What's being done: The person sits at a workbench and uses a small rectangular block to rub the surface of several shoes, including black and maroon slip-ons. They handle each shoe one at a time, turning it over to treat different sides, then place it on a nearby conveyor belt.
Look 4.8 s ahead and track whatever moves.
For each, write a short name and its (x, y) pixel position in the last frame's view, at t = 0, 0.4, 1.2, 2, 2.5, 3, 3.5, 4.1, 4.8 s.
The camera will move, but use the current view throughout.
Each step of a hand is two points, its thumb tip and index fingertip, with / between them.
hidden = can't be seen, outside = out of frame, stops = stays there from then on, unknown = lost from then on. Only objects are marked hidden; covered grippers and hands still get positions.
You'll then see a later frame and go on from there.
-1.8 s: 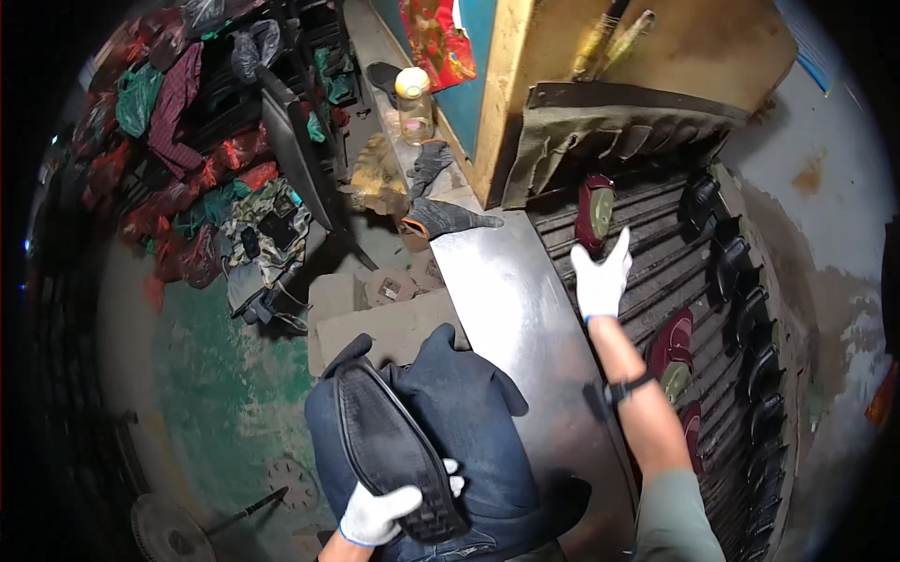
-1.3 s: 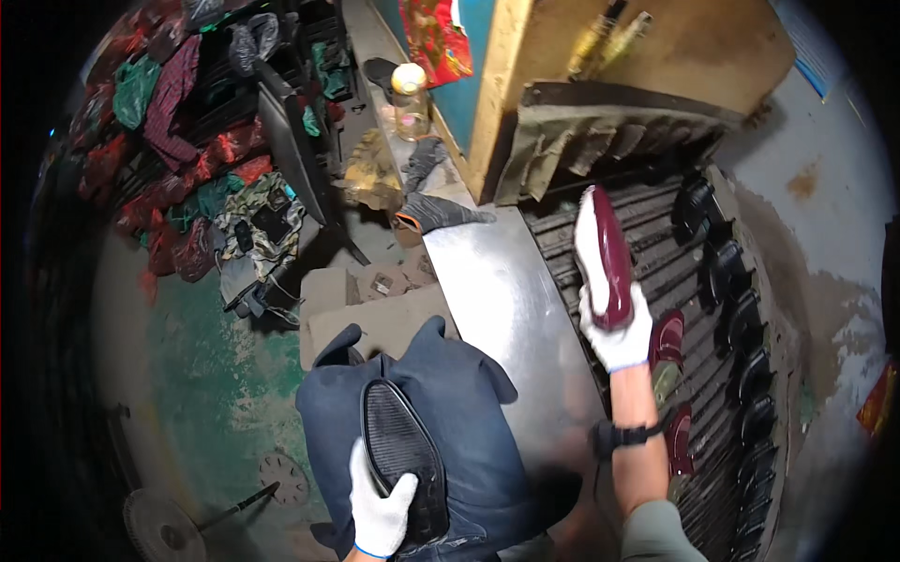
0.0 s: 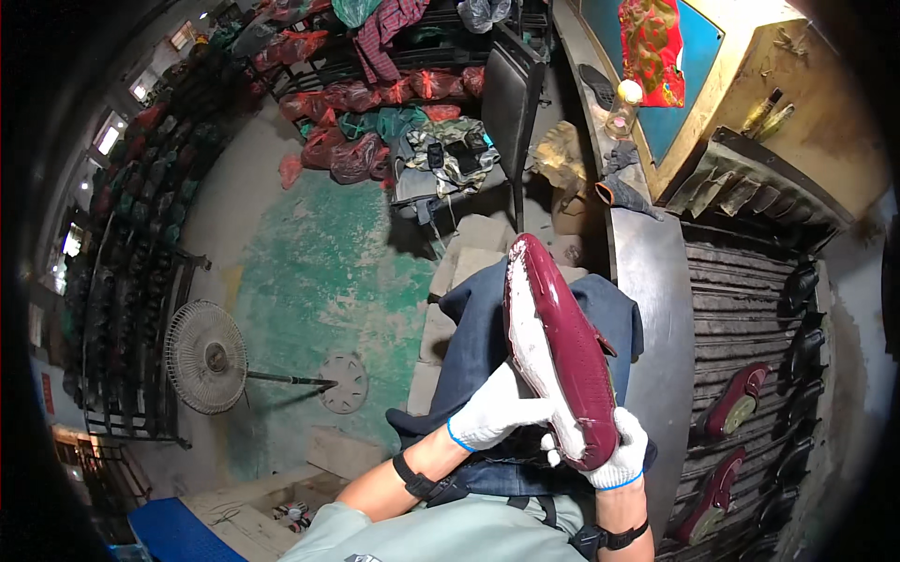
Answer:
black shoe sole: hidden hidden hidden hidden hidden (528, 430) (536, 399) (544, 367) (541, 363)
maroon slip-on shoe: (562, 351) (567, 352) (561, 358) (579, 360) (572, 345) (571, 348) (571, 349) (660, 352) (639, 342)
left hand: (557, 407)/(562, 344) (560, 413)/(558, 346) (550, 419)/(559, 359) (568, 408)/(570, 326) (585, 380)/(558, 308) (581, 373)/(566, 320) (581, 374)/(566, 318) (561, 332)/(550, 279) (541, 296)/(563, 276)
right hand: (621, 409)/(565, 391) (627, 412)/(567, 395) (612, 434)/(561, 392) (607, 410)/(561, 410) (610, 392)/(559, 392) (609, 387)/(564, 381) (606, 390)/(560, 384) (679, 430)/(619, 376) (614, 394)/(624, 358)

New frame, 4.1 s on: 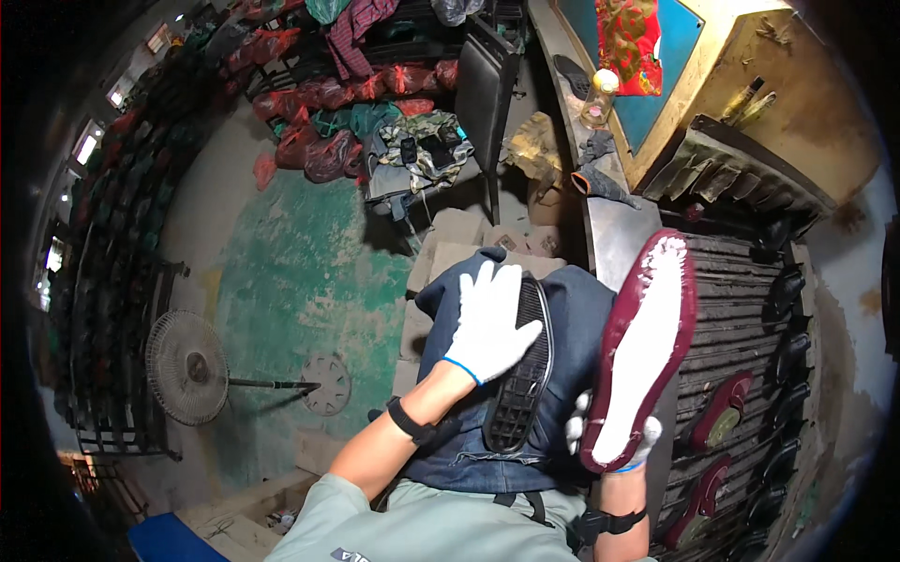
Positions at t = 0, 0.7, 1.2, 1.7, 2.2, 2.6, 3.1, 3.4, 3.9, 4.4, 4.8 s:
black shoe sole: (520, 365) (516, 362) (528, 311) (513, 331) (511, 326) (510, 284) (501, 272) (492, 271) (572, 328) (598, 325) (594, 330)
maroon slip-on shoe: (640, 348) (611, 339) (590, 334) (556, 343) (555, 341) (550, 341) (542, 330) (537, 327) (500, 322) (516, 317) (556, 314)
left hand: (537, 328)/(523, 274) (512, 292)/(536, 270) (503, 245)/(551, 235) (516, 250)/(558, 233) (520, 261)/(561, 237) (556, 293)/(558, 238) (547, 282)/(538, 243) (538, 280)/(529, 246) (453, 260)/(477, 260) (459, 290)/(509, 275) (530, 293)/(547, 279)
right hand: (664, 428)/(599, 373) (594, 392)/(604, 354) (549, 433)/(620, 358) (529, 437)/(590, 366) (527, 433)/(587, 363) (524, 426)/(584, 360) (521, 416)/(578, 348) (520, 417)/(575, 346) (576, 396)/(554, 380) (620, 334)/(616, 283) (637, 324)/(595, 286)

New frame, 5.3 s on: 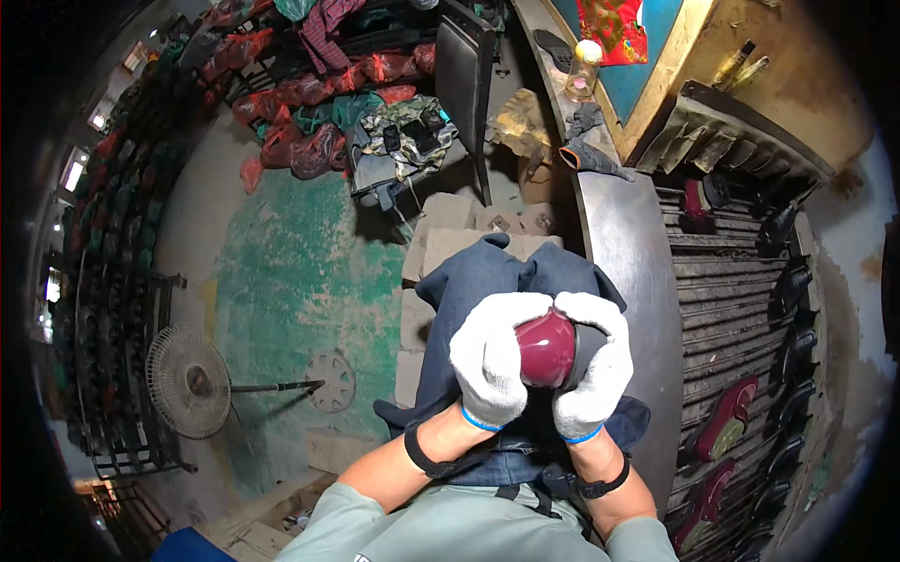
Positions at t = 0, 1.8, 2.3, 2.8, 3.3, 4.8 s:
black shoe sole: (584, 351) (559, 368) (561, 368) (549, 362) (545, 379) (545, 350)
maroon slip-on shoe: (544, 348) (528, 378) (529, 374) (517, 373) (507, 376) (577, 347)
left hand: (512, 331)/(537, 308) (524, 381)/(532, 366) (524, 376)/(532, 363) (517, 377)/(522, 359) (503, 417)/(498, 375) (523, 289)/(524, 249)
right hand: (610, 353)/(571, 308) (573, 395)/(562, 370) (574, 397)/(567, 386) (564, 397)/(563, 373) (596, 312)/(546, 290) (616, 363)/(541, 347)

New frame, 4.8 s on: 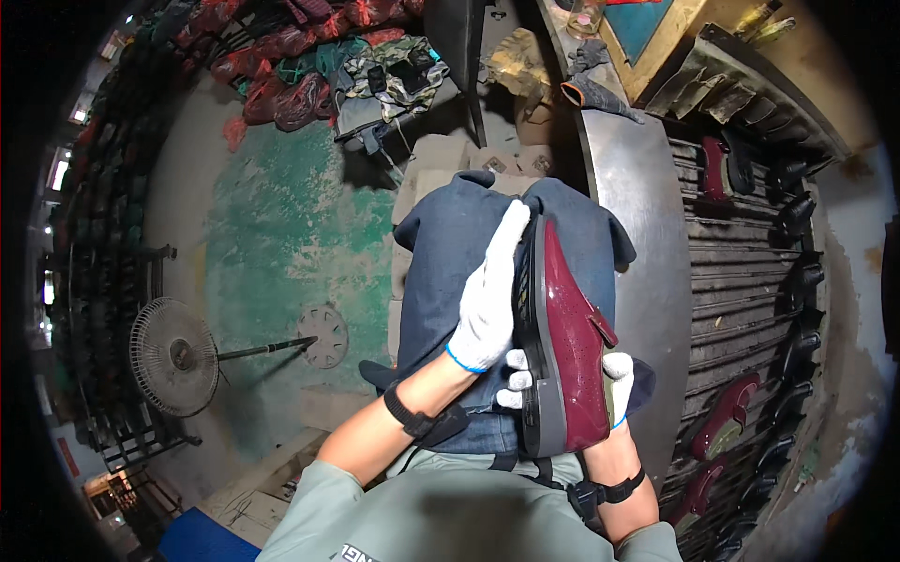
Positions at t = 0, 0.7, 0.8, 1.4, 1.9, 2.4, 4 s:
black shoe sole: (536, 337) (533, 362) (527, 360) (511, 272) (510, 253) (523, 204) hidden
maroon slip-on shoe: (574, 337) (563, 345) (557, 342) (558, 269) (556, 284) (573, 277) (756, 296)
black shoe sole: (740, 164) (740, 164) (740, 164) (740, 164) (740, 164) (740, 164) (709, 172)
left hand: (513, 262)/(516, 212) (525, 262)/(519, 229) (522, 290)/(501, 251) (488, 313)/(532, 308) (529, 270)/(530, 201) (544, 235)/(524, 163) (567, 208)/(571, 197)
right hand: (617, 360)/(532, 330) (596, 332)/(538, 325) (586, 341)/(543, 330) (546, 332)/(556, 278) (519, 371)/(596, 291) (549, 375)/(602, 288) (669, 222)/(671, 210)

